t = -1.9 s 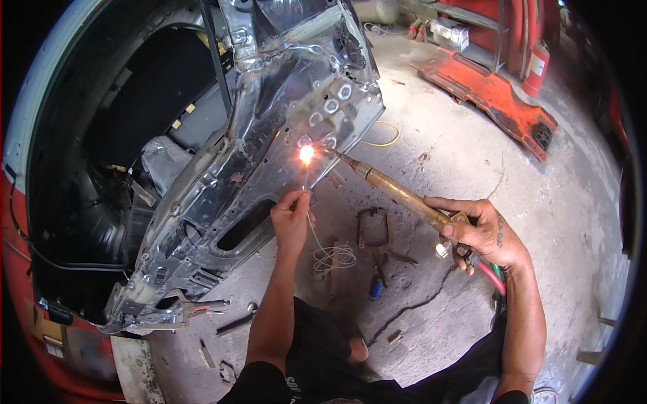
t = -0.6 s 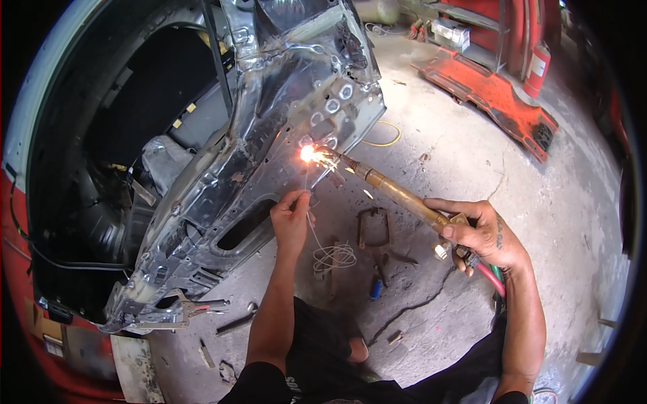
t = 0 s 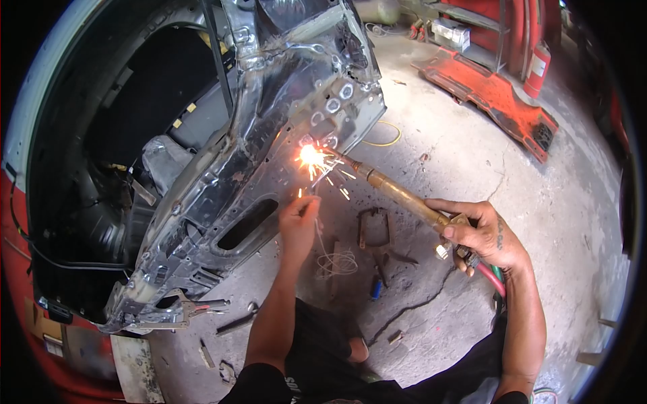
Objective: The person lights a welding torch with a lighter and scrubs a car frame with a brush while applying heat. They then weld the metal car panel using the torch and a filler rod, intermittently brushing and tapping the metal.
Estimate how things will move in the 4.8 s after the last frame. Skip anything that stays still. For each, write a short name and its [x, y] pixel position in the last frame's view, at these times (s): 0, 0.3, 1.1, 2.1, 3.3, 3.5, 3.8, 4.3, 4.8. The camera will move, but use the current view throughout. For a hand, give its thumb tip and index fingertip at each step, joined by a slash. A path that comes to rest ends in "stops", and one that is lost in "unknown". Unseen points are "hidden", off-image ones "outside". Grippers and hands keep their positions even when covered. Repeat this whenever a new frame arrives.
brass welding torch: [409, 201] [438, 224] [464, 246] [511, 223] [499, 224] [493, 224] [491, 223] [489, 224] [483, 227]
coiled filler wire: [330, 258] [366, 297] [387, 306] stops
small hammer: hidden [399, 203] [399, 203] [446, 174] [306, 195] [306, 197] [305, 195] [301, 206] [293, 200]
left hand: [318, 202]/[322, 201] [371, 243]/[372, 245] [353, 272]/[344, 265] [427, 205]/[421, 203] [292, 207]/[299, 182] [293, 206]/[303, 181] [291, 205]/[303, 177] [288, 213]/[300, 185] [286, 205]/[298, 174]
right hand: [441, 229]/[429, 205] [457, 251]/[453, 226] [470, 285]/[473, 259] [518, 253]/[523, 247] [499, 252]/[502, 233] [496, 252]/[498, 233] [496, 252]/[498, 233] [494, 252]/[496, 234] [488, 252]/[491, 233]

